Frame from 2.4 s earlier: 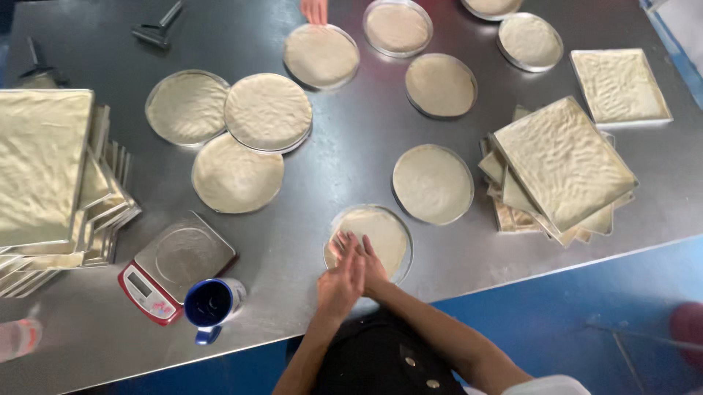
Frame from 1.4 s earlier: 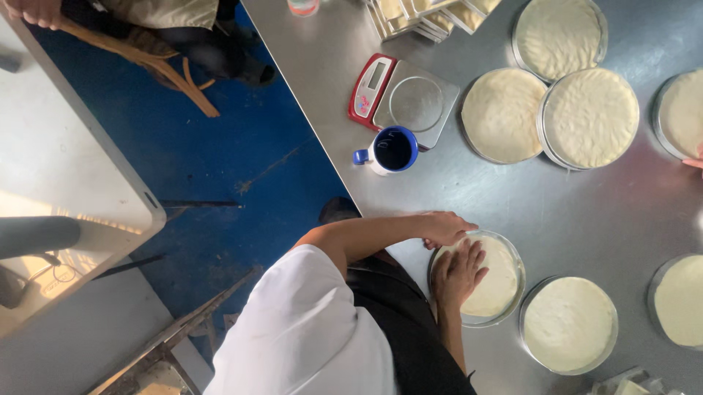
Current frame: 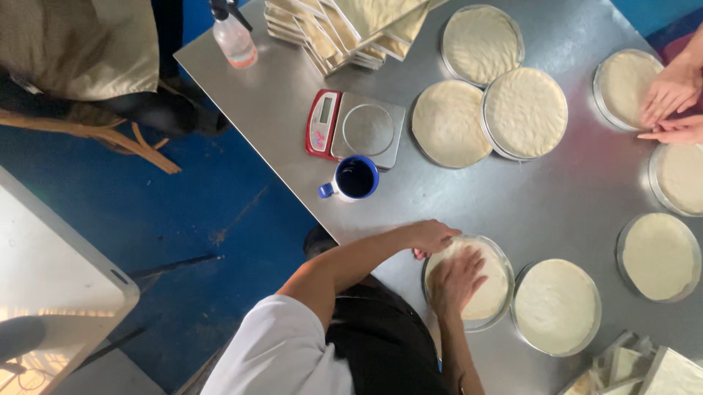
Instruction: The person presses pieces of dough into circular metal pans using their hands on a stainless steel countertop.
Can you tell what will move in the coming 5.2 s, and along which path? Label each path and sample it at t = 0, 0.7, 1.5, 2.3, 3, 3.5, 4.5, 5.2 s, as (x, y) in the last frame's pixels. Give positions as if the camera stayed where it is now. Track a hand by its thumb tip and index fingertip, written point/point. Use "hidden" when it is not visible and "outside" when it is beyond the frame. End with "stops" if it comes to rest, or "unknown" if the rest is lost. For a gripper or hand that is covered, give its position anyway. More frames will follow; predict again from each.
round metal pan with smooth dough: (469, 283) (452, 272) (463, 282) (457, 289) (473, 276) (462, 287) (456, 276) (472, 268)
left hand: (446, 235)/(465, 231) (437, 231)/(451, 229) (439, 236)/(458, 233) (438, 239)/(454, 244) (437, 241)/(453, 225) (441, 244)/(456, 235) (439, 236)/(450, 235) (439, 232)/(452, 217)
right hand: (451, 253)/(470, 239) (434, 253)/(455, 243) (449, 250)/(463, 238) (432, 262)/(451, 244) (445, 257)/(464, 243) (432, 257)/(450, 240) (422, 253)/(434, 242) (447, 234)/(465, 224)

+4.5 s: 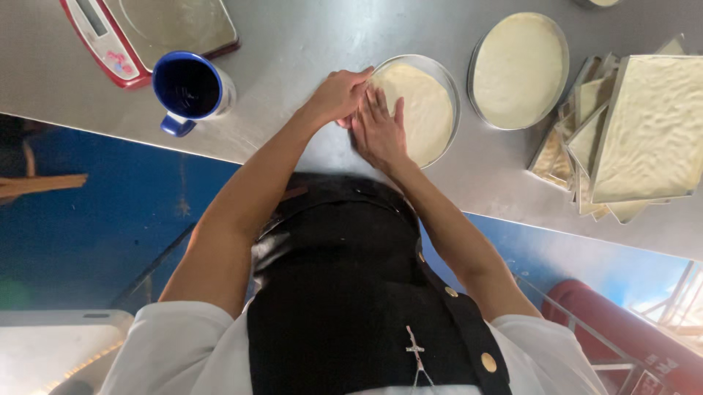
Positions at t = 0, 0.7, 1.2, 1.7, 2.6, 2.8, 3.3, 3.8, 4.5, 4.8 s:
round metal pan with smooth dough: (406, 113) (417, 93) (402, 121) (403, 124) (407, 122) (410, 119) (404, 132) (404, 128) (409, 121) (415, 122)
left hand: (361, 83)/(375, 70) (354, 82)/(361, 49) (360, 84)/(375, 68) (374, 82)/(388, 71) (365, 89)/(381, 74) (368, 86)/(377, 78) (367, 93)/(372, 80) (370, 94)/(374, 83) (371, 90)/(377, 76) (375, 89)/(385, 77)
right hand: (357, 114)/(365, 90) (371, 72)/(386, 42) (373, 119)/(382, 89) (376, 113)/(390, 84) (365, 109)/(374, 84) (367, 105)/(379, 80) (384, 115)/(401, 88) (382, 118)/(397, 91) (386, 98)/(400, 79) (381, 100)/(393, 77)

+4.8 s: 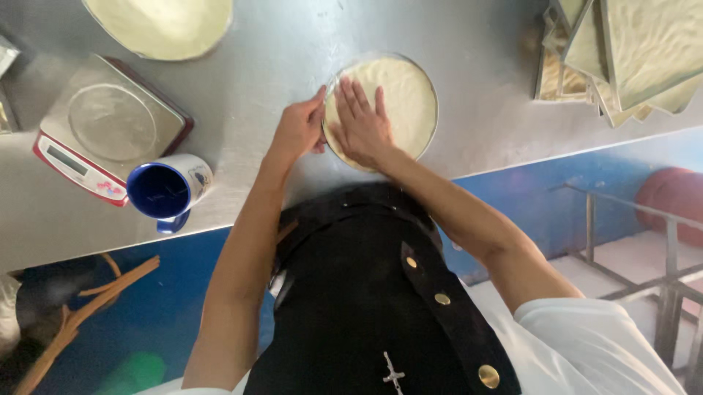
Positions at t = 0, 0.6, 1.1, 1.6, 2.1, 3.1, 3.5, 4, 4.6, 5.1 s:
round metal pan with smooth dough: (380, 112) (377, 104) (375, 88) (369, 102) (379, 115) (380, 109) (374, 90) (378, 100) (376, 108) (366, 104)
left hand: (322, 102)/(329, 82) (319, 102)/(326, 81) (320, 103)/(319, 78) (320, 100)/(320, 75) (325, 106)/(330, 81) (323, 99)/(329, 75) (322, 89)/(332, 99) (317, 88)/(321, 63) (318, 100)/(324, 81) (310, 90)/(313, 67)
right hand: (335, 107)/(340, 74) (329, 130)/(331, 94) (335, 116)/(335, 86) (378, 86)/(389, 58) (355, 98)/(364, 64) (329, 116)/(333, 80) (329, 97)/(333, 67) (335, 119)/(334, 80) (325, 118)/(325, 88) (317, 101)/(316, 66)

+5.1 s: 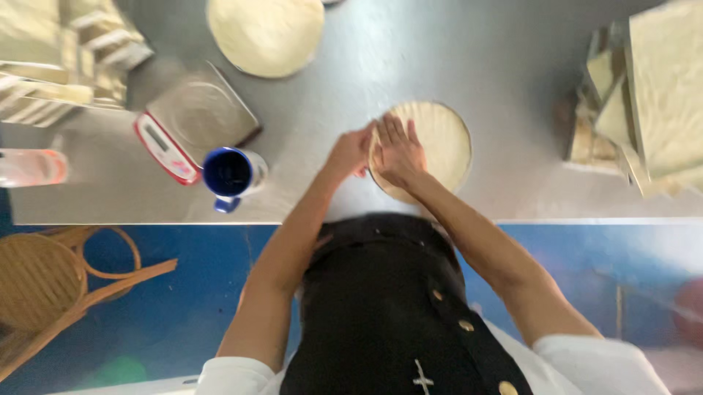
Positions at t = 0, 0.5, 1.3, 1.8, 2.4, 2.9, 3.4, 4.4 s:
round metal pan with smooth dough: (420, 153) (425, 147) (430, 147) (427, 155) (427, 174) (425, 172) stops
left hand: (375, 133)/(381, 116) (373, 139)/(378, 119) (382, 140)/(389, 128) (380, 150)/(387, 136) (385, 155)/(388, 141) (383, 155)/(389, 143) (383, 153)/(388, 139) (376, 158)/(384, 139)
right hand: (378, 143)/(383, 117) (386, 134)/(392, 109) (384, 155)/(391, 133) (386, 156)/(395, 135) (380, 175)/(391, 151) (386, 162)/(397, 137) (395, 151)/(404, 128) (386, 162)/(391, 141)

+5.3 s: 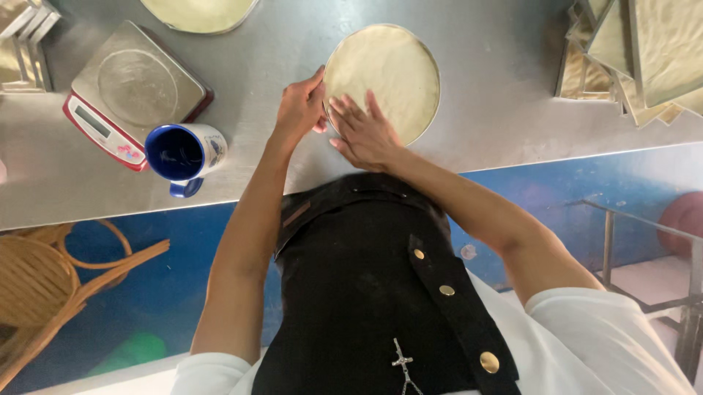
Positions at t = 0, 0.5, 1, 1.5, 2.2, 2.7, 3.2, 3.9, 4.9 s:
round metal pan with smooth dough: (380, 88) (382, 104) (378, 95) outside stops
round metal pan with dimpled dough: hidden hidden outside outside outside outside (217, 29) (378, 121) (377, 122)
left hand: (323, 90)/(327, 73) (325, 98)/(329, 81) (330, 103)/(316, 71) (267, 51)/(218, 28) (273, 57)/(246, 31) (261, 50)/(223, 26) (252, 85)/(218, 54) (319, 111)/(327, 84) (326, 120)/(329, 94)
right hand: (333, 149)/(331, 115) (362, 105)/(367, 67) (441, 101)/(451, 76) (389, 39)/(397, 12) outside outside (302, 88)/(286, 68) (342, 155)/(341, 119) (349, 132)/(347, 103)

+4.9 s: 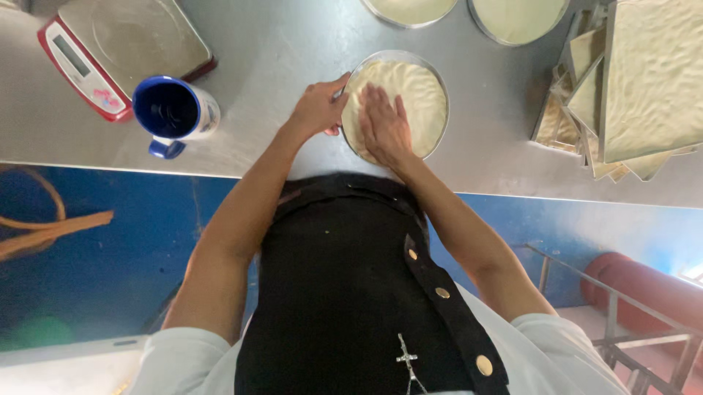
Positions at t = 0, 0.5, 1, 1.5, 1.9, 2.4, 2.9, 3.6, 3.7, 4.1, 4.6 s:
round metal pan with dimpled dough: (393, 109) (401, 93) (400, 97) (398, 91) (401, 111) (398, 102) (407, 82) (404, 104) (403, 104) (409, 98) (404, 101)
left hand: (344, 95)/(349, 72) (345, 93)/(352, 70) (350, 92)/(353, 66) (351, 91)/(354, 66) (354, 95)/(361, 69) (350, 87)/(359, 58) (351, 91)/(355, 64) (354, 90)/(361, 67) stops
right hand: (362, 113)/(364, 85) (357, 84)/(371, 56) (384, 96)/(397, 66) (374, 84)/(390, 55) (366, 98)/(378, 70) (350, 107)/(354, 77) (373, 74)/(378, 51) (374, 87)/(381, 61) (367, 91)/(375, 62) (368, 91)/(372, 67) (380, 109)/(390, 82)

